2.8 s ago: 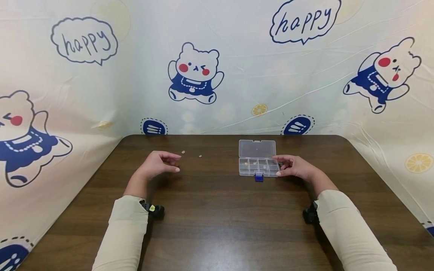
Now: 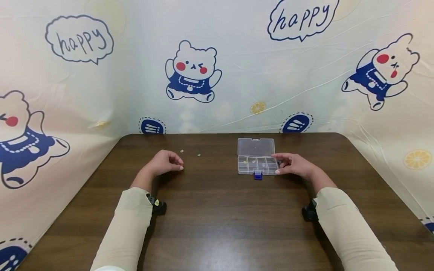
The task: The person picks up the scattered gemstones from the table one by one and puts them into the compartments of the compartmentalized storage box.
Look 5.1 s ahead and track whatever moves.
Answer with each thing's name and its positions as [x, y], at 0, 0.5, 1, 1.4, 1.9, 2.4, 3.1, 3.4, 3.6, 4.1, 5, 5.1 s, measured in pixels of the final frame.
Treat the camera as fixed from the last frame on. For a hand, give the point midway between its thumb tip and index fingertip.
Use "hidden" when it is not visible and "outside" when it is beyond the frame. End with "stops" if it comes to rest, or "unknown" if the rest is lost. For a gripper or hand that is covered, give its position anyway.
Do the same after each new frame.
small amber gemstone: [182, 166] [188, 166] [196, 165] [203, 166] [216, 167] [224, 170] [235, 169] [240, 168] [243, 165] [251, 163] [264, 161] [265, 161]
left hand: [175, 167] [181, 167] [189, 166] [197, 166] [209, 168] [218, 171] [229, 171] [233, 169] [237, 168] [245, 165] [258, 162] [259, 161]

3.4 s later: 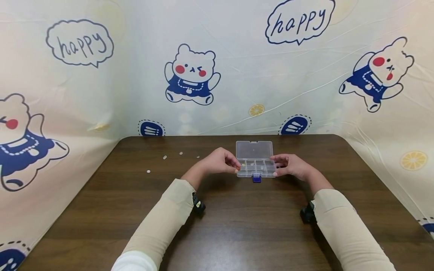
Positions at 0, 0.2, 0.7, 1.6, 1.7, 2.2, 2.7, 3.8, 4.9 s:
small amber gemstone: [239, 169] [242, 167] [250, 165] [263, 162] [264, 162] [264, 162] hidden [263, 163] [263, 163]
left hand: [232, 171] [236, 169] [244, 166] [257, 163] [258, 163] [259, 162] [256, 160] [238, 161] [221, 164]

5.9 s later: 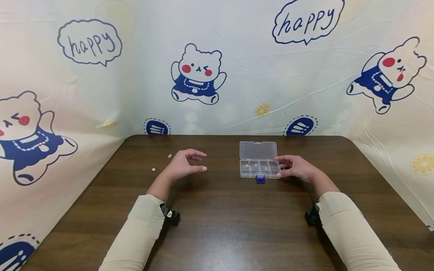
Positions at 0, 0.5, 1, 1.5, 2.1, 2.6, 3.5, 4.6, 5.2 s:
round white gemstone: [153, 169] [153, 169] [153, 169] [153, 169] [153, 169] [153, 169] [154, 170] [166, 166] [176, 165]
left hand: [200, 162] [188, 163] [173, 162] [158, 164] [146, 166] [147, 170] [148, 171] [159, 167] [169, 166]

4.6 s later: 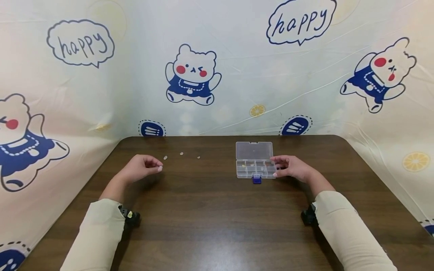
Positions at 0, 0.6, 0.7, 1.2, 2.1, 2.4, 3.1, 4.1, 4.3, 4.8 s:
round white gemstone: [161, 168] [171, 167] [173, 167] [183, 166] [202, 165] [208, 164] [220, 165] [237, 168] stops
left hand: [154, 169] [165, 168] [166, 167] [177, 167] [196, 167] [202, 167] [215, 167] [231, 171] stops

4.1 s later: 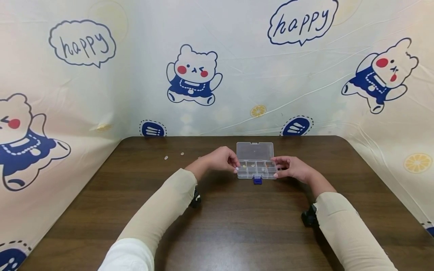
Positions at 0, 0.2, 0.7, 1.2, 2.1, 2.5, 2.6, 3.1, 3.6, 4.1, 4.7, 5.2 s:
left hand: [231, 171] [233, 171] [234, 171] [231, 168] [210, 162] [203, 161] [201, 161] [189, 160] [181, 161] [174, 158] [165, 154] [160, 153]

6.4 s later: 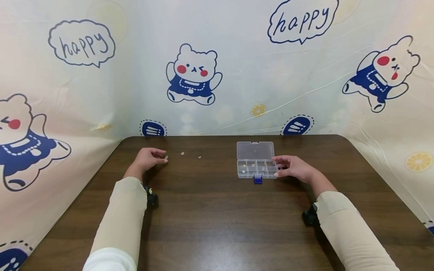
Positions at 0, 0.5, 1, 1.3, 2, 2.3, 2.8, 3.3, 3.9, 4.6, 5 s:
oval pale gemstone: [166, 157] [166, 157] [166, 158] [167, 158] [166, 159] [168, 158] [174, 157] [181, 158] [189, 158] [198, 157] [204, 158]
left hand: [159, 158] [160, 159] [160, 160] [160, 160] [159, 160] [162, 160] [167, 158] [174, 158] [184, 158] [193, 158] [199, 160]

